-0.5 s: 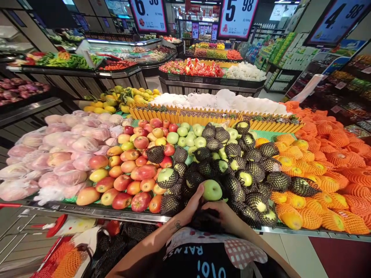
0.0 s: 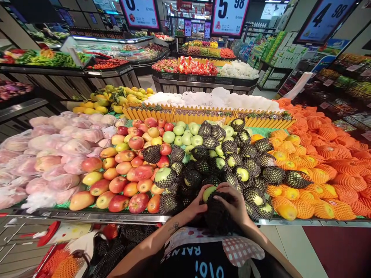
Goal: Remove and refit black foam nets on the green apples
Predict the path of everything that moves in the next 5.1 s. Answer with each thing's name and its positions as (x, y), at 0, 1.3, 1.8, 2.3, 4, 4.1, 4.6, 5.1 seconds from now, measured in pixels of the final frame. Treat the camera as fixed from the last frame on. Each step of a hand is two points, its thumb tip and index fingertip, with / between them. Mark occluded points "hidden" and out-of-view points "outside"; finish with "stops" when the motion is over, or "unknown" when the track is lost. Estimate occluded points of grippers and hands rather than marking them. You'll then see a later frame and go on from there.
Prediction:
green apple: (210, 195) (208, 201) hidden hidden (206, 205) (197, 190) (181, 155) (180, 154)
black foam net: (216, 210) (214, 209) (222, 206) (212, 200) (207, 204) (198, 189) (182, 155) (180, 153)
left hand: (208, 206)/(213, 187) (208, 218)/(209, 188) (213, 212)/(206, 208) (202, 193)/(196, 187) (205, 216)/(206, 187) (203, 202)/(195, 174) (187, 165)/(174, 153) (193, 159)/(180, 152)
right hand: (214, 196)/(216, 194) (215, 220)/(212, 189) unknown

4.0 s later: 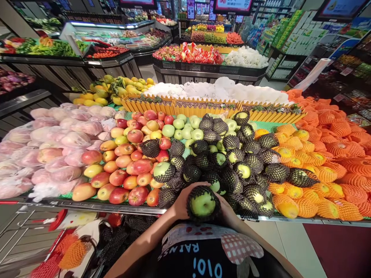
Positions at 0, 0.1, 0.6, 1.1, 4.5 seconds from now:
green apple: (203, 204) (193, 188) (180, 151) stops
black foam net: (203, 205) (193, 190) (180, 151) stops
left hand: (203, 214)/(204, 184) (201, 200)/(193, 171) (186, 160)/(173, 148) (193, 154)/(180, 147) (207, 229)/(202, 225)
right hand: (214, 197)/(204, 190) (212, 198)/(201, 190) (209, 199)/(200, 194) (207, 197)/(199, 195) (210, 225)/(203, 210)

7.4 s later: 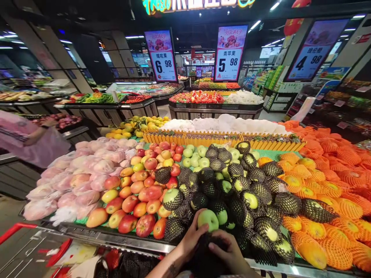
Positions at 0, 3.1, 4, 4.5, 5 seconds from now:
green apple: (208, 222) hidden (216, 252) (206, 232) (198, 226)
black foam net: (209, 251) (224, 250) (215, 252) (206, 233) (199, 227)
left hand: (208, 226)/(209, 212) (220, 235)/(221, 239) (210, 223)/(208, 233) (196, 231)/(204, 215) (194, 239)/(200, 210)

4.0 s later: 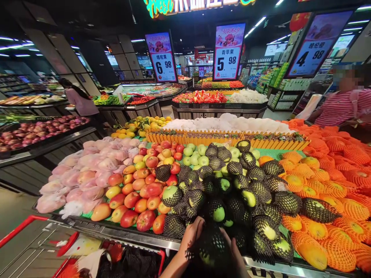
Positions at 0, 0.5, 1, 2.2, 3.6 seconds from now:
green apple: (211, 247) (202, 229) (195, 222) (199, 239) (177, 177)
black foam net: (211, 247) (202, 229) (196, 223) (200, 240) (177, 176)
left hand: (206, 220)/(205, 229) (191, 226)/(201, 212) (191, 234)/(198, 207) (197, 251)/(201, 221) (181, 183)/(172, 173)

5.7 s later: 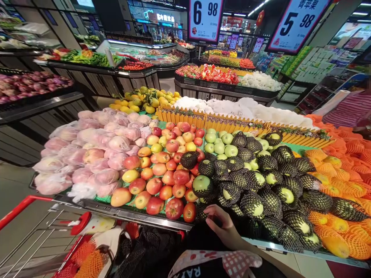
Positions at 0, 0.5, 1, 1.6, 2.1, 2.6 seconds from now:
black foam net: hidden hidden (156, 260) (227, 235) (243, 229) (244, 242)
right hand: (207, 219)/(204, 214) (214, 217)/(211, 213) (222, 220)/(218, 219) (237, 234)/(237, 233) (263, 235)/(258, 230) (258, 230)/(246, 239)

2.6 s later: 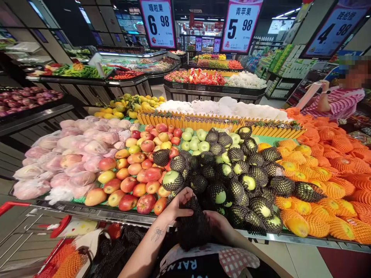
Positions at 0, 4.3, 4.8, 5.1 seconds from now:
black foam net: (192, 224) (205, 207) (203, 205) (207, 215)
green apple: hidden (204, 205) (201, 203) (206, 215)
left hand: (194, 214)/(191, 199) (192, 199)/(200, 202) unknown
right hand: (207, 212)/(199, 222) (206, 221)/(206, 213) (220, 207)/(214, 199) (217, 213)/(215, 208)

